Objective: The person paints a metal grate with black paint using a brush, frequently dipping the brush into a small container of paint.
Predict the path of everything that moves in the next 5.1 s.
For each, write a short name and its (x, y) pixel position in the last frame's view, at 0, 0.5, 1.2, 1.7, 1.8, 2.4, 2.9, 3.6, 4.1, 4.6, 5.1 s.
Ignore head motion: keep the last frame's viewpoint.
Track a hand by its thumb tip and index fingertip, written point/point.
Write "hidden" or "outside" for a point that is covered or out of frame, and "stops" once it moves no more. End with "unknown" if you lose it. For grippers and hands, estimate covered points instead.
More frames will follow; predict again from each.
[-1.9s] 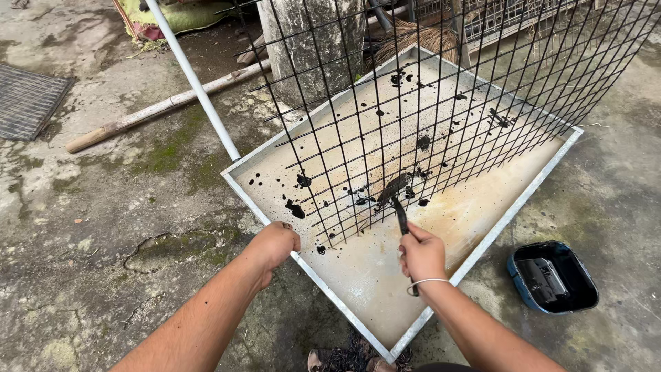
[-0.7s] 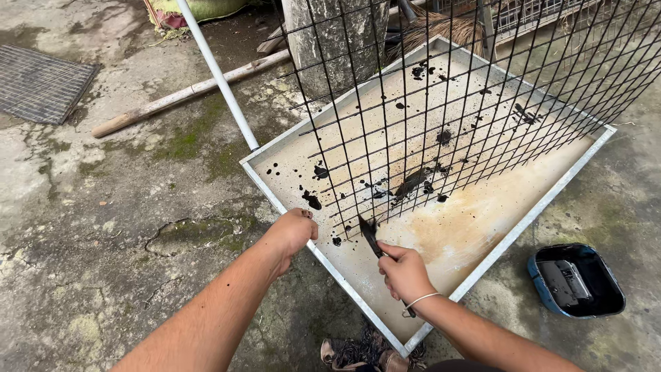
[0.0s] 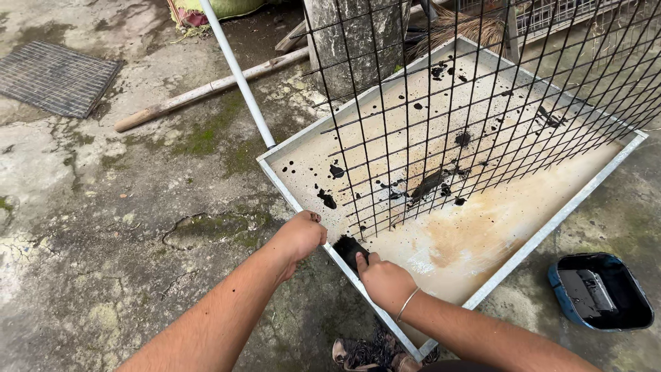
black paintbrush: (356, 258) (368, 266) (366, 260) (373, 251) (380, 256) (373, 242) (373, 235) (435, 212) (364, 242) (424, 223) (432, 239)
right hand: (372, 274)/(363, 252) (384, 281)/(374, 262) (380, 287)/(373, 258) (387, 278)/(378, 252) (392, 282)/(384, 256) (388, 274)/(378, 244) (384, 269)/(377, 240) (438, 241)/(437, 217) (372, 277)/(366, 245) (425, 247)/(428, 224) (427, 258)/(428, 239)

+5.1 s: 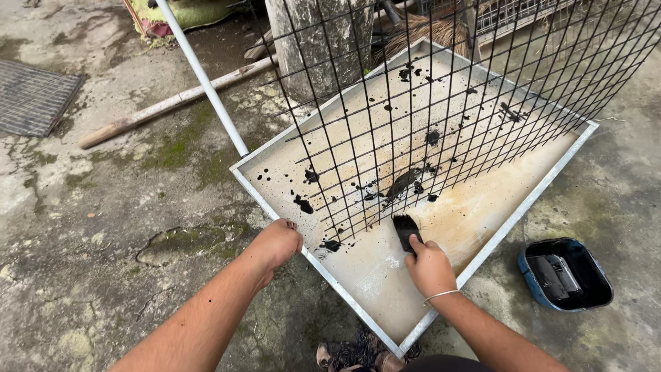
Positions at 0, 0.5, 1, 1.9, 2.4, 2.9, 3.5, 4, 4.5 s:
black paintbrush: (409, 237) (411, 231) (416, 226) (470, 233) (551, 280) (571, 307) (543, 290) (554, 277) (422, 225)
small blue paint container: (565, 274) (565, 274) (565, 274) (565, 274) (565, 274) (562, 263) (532, 270) (525, 278) (525, 278)
left hand: (300, 247)/(297, 237) (298, 248)/(295, 239) (300, 247)/(298, 237) (325, 251)/(330, 244) (381, 250)/(384, 244) (375, 244)/(378, 240) (353, 244)/(355, 238) (339, 242)/(340, 240) (327, 245)/(315, 230)
right hand: (405, 255)/(405, 237) (412, 247)/(414, 230) (415, 240)/(417, 222) (479, 250)/(472, 233) (555, 292)/(552, 273) (570, 295)/(562, 287) (539, 278)/(529, 284) (562, 274)/(553, 273) (423, 230)/(417, 228)

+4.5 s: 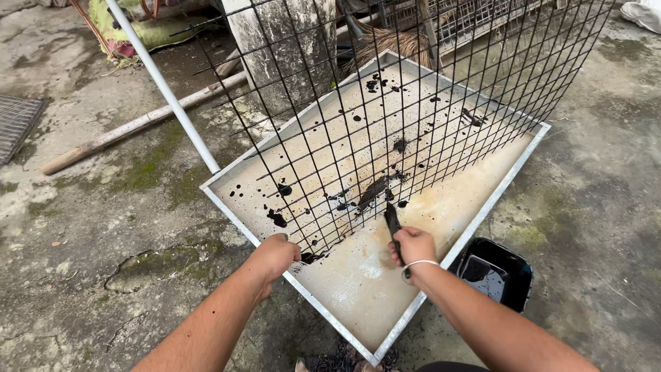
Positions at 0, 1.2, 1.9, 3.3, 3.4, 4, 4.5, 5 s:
black paintbrush: (395, 229) (371, 246) (343, 257) (335, 256) (338, 255) (426, 210) (375, 238) (414, 218)
right hand: (396, 234)/(391, 233) (377, 251)/(371, 251) (349, 272)/(347, 261) (344, 277)/(341, 260) (344, 278)/(340, 258) (425, 227)/(425, 213) (383, 255)/(378, 237) (411, 239)/(410, 222)

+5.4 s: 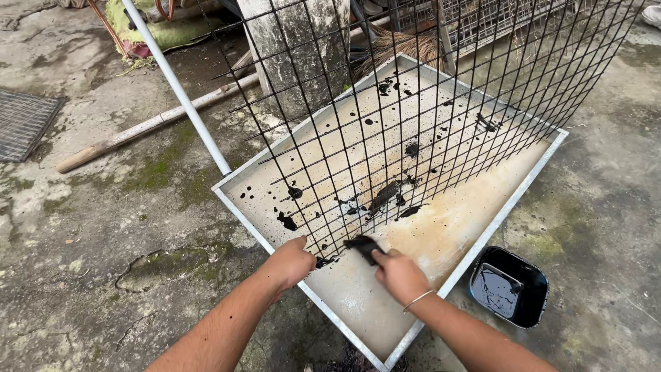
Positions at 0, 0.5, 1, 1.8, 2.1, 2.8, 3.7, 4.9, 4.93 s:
black paintbrush: (370, 250) (344, 263) (342, 260) (452, 146) (487, 84) (618, 127) hidden hidden hidden
black wire mesh grate: (418, 106) (418, 106) (418, 106) (418, 106) (418, 106) (418, 106) (418, 106) (386, 51) (388, 48)
left hand: (311, 267)/(303, 242) (309, 267)/(303, 241) (309, 265)/(301, 240) (311, 272)/(309, 269) (310, 276)/(315, 272) outside unknown
right hand: (381, 272)/(375, 255) (359, 288)/(349, 267) (354, 288)/(348, 265) (454, 170)/(455, 150) (490, 94)/(492, 81) outside/(594, 156) unknown

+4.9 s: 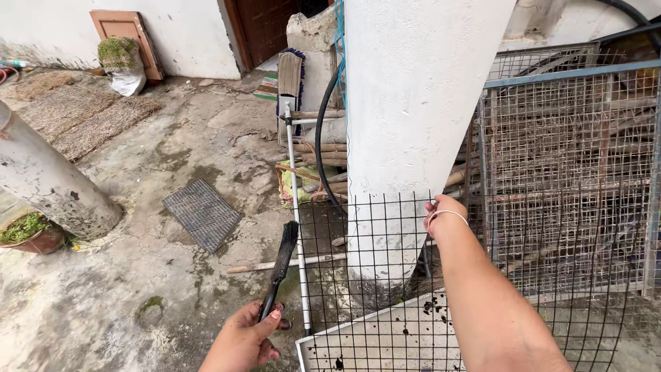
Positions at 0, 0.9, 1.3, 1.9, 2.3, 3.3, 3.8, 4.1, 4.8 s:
black paintbrush: (280, 269) (243, 276) (195, 304) (142, 330) outside outside outside outside outside
black wire mesh grate: (442, 295) (485, 315) (532, 359) outside outside outside outside outside outside
left hand: (277, 313)/(279, 317) (233, 323)/(241, 324) (174, 358)/(184, 366) outside outside outside outside outside outside
right hand: (436, 197)/(434, 200) (510, 214)/(509, 217) (587, 287)/(589, 296) outside outside outside outside outside outside

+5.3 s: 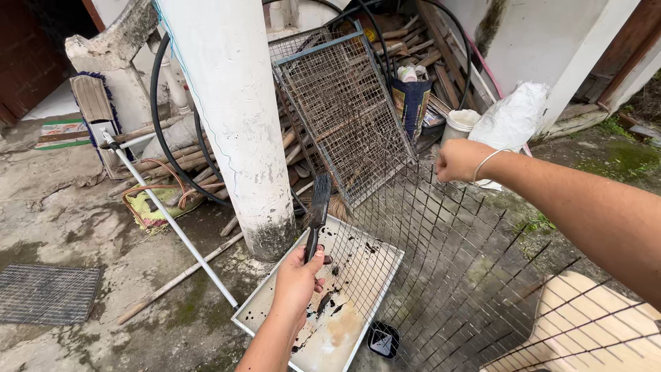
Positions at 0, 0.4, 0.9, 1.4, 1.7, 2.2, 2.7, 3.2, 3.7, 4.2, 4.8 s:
black paintbrush: (317, 219) (298, 192) (254, 168) (220, 155) (232, 152) (242, 139) (239, 141) (236, 150) (224, 167) (221, 177) (220, 181)
black wire mesh grate: (444, 274) (394, 248) (333, 213) (317, 181) (318, 162) (322, 167) (319, 182) (313, 186) (302, 179) stops
left hand: (321, 251)/(325, 254) (302, 221)/(306, 226) (259, 197)/(263, 201) (231, 180)/(234, 183) (245, 173)/(247, 178) (258, 159)/(259, 164) (256, 162)/(257, 165) (252, 170)/(254, 175) (241, 186)/(243, 192) (237, 195)/(242, 201) (237, 200)/(242, 206)
right hand: (442, 178)/(446, 176) (405, 162)/(406, 159) (349, 130)/(350, 130) (314, 124)/(315, 126) (312, 110)/(311, 113) (315, 107)/(311, 109) (310, 118)/(311, 115) (303, 118)/(305, 115) (291, 108)/(292, 109) (289, 107)/(288, 108) (289, 109)/(284, 112)

